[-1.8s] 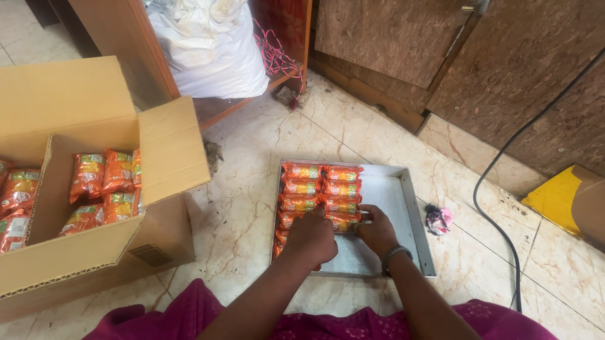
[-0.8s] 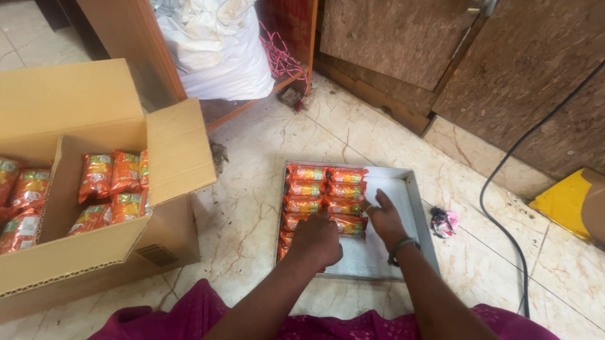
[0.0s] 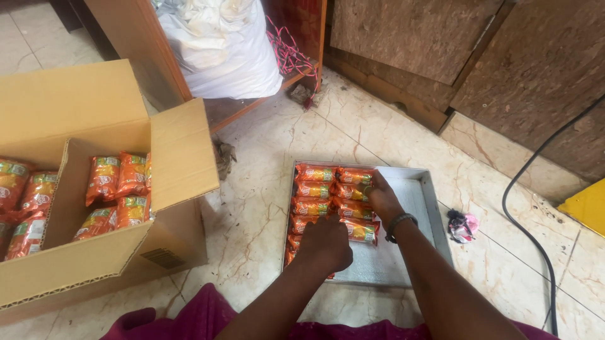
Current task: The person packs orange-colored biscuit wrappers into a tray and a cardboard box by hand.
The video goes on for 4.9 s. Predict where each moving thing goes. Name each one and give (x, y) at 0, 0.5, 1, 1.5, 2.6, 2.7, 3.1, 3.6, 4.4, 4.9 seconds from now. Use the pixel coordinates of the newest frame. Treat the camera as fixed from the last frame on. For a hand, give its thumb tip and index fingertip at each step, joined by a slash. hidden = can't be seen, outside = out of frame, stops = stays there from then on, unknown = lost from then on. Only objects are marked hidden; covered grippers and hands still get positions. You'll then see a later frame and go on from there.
orange biscuit packet: (358, 230) (359, 231) (360, 229) (357, 231) (340, 225) stops
left hand: (340, 250)/(334, 236) (341, 250)/(337, 237) (342, 252)/(340, 232) (335, 250)/(336, 230) (333, 194)/(330, 154) (329, 188)/(326, 145) (222, 137)/(217, 67) outside outside outside/(7, 138)
right hand: (357, 184)/(363, 170) (370, 207)/(383, 181) (372, 244)/(382, 204) (368, 242)/(377, 202) (368, 215)/(367, 200) (361, 211)/(357, 195) (304, 183)/(294, 167) (33, 206)/(22, 185) outside (39, 196)/(54, 174)

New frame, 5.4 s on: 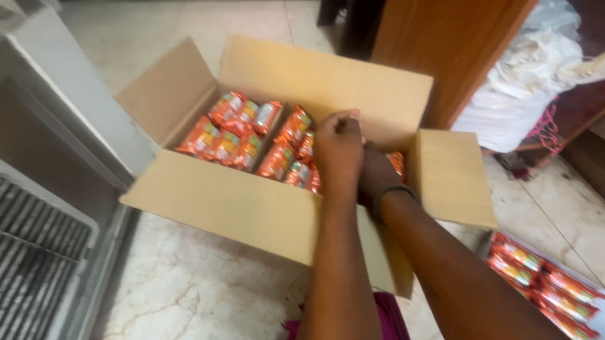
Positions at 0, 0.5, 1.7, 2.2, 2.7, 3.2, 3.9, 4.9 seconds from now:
orange biscuit packet: hidden hidden hidden hidden (367, 151) (392, 133) (377, 130) (468, 161)
left hand: (355, 116)/(357, 113) (355, 116)/(360, 110) (341, 119)/(348, 114) (342, 120)/(348, 115) (344, 120)/(350, 117) (382, 139)/(383, 119) (373, 128)/(364, 105) (453, 146)/(452, 146)
right hand: (344, 166)/(344, 151) (349, 175)/(355, 147) (353, 174)/(354, 145) (354, 186)/(354, 158) (369, 153)/(379, 151) (399, 138)/(395, 140) (423, 128)/(416, 124) (503, 173)/(494, 154)

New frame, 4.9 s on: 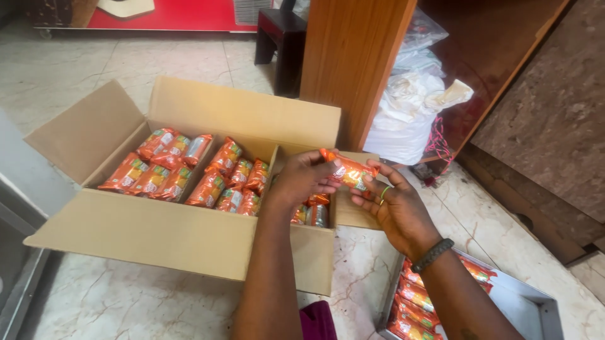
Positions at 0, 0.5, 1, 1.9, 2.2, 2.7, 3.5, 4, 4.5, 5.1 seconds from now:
orange biscuit packet: (349, 172) (415, 202) (473, 252) (489, 321) (479, 336) outside outside outside outside outside
left hand: (336, 162)/(339, 161) (402, 191)/(400, 179) (459, 238)/(455, 220) (475, 311)/(469, 288) (465, 324)/(462, 310) outside outside/(450, 339) outside/(450, 336) outside/(456, 323) (461, 302)/(450, 275)
right hand: (369, 177)/(366, 164) (440, 211)/(432, 196) (507, 268)/(494, 248) (521, 336)/(513, 324) outside/(501, 339) outside outside outside outside outside

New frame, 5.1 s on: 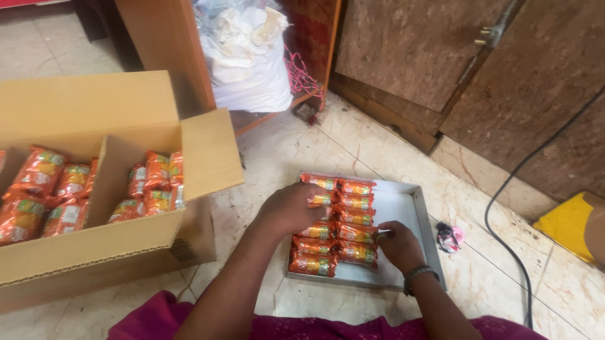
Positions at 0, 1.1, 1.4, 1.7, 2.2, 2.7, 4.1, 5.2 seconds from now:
orange biscuit packet: hidden hidden hidden hidden hidden hidden (91, 148) (148, 141)
left hand: (327, 210)/(319, 191) (65, 93)/(73, 73) (37, 97)/(50, 88) (31, 120)/(42, 115) (35, 128)/(49, 130) (24, 131)/(37, 129) (62, 138)/(67, 142) (109, 123)/(121, 138)
right hand: (373, 237)/(382, 230) (131, 173)/(119, 161) (79, 223)/(79, 203) (76, 225)/(75, 211) (86, 197)/(91, 187) (86, 195)/(101, 187) (112, 130)/(130, 118) (176, 134)/(183, 124)

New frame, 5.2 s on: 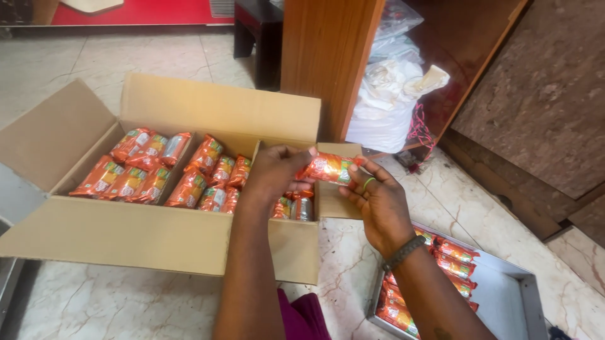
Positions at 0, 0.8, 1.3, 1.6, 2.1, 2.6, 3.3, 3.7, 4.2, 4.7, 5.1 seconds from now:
orange biscuit packet: (328, 168) (437, 201) (490, 252) (498, 288) (486, 335) outside outside outside outside stops
left hand: (312, 147)/(308, 160) (416, 192)/(410, 178) (469, 241)/(464, 224) (481, 276)/(476, 260) (475, 323)/(477, 312) outside/(471, 328) (453, 336)/(456, 334) outside/(453, 334) (451, 317)/(451, 313) (434, 306)/(418, 271) (419, 294)/(408, 273)
right hand: (355, 169)/(354, 160) (466, 209)/(457, 196) (523, 263)/(514, 247) (533, 301)/(526, 288) outside/(508, 334) outside outside outside outside outside/(484, 328) outside/(485, 326)

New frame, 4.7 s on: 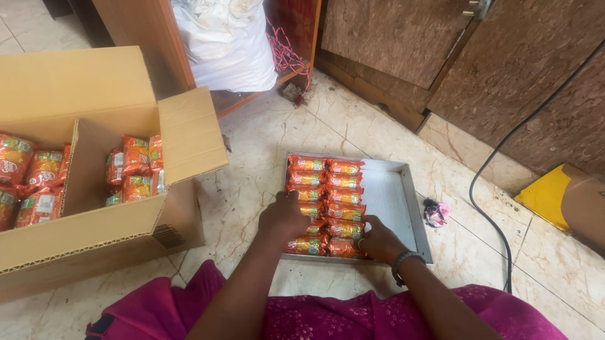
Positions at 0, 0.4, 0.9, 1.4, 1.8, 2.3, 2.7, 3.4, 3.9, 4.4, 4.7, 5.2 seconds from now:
orange biscuit packet: (347, 248) (344, 248) (359, 254) stops
left hand: (309, 221)/(293, 194) (294, 215)/(285, 200) (293, 214)/(287, 199) (301, 238)/(288, 200) (297, 253)/(293, 231) (295, 248)/(296, 228) (298, 246)/(299, 230) (279, 236)/(272, 226) (283, 245)/(284, 235) (287, 239)/(290, 227) (283, 245)/(283, 226) (287, 248)/(284, 230)
right hand: (351, 243)/(364, 220) (350, 240)/(364, 218) (350, 226)/(354, 214) (362, 232)/(371, 217) (358, 236)/(368, 218) (360, 235)/(365, 216) (322, 254)/(321, 238) (327, 241)/(325, 236) (321, 249)/(322, 235) (315, 253)/(318, 237) stops

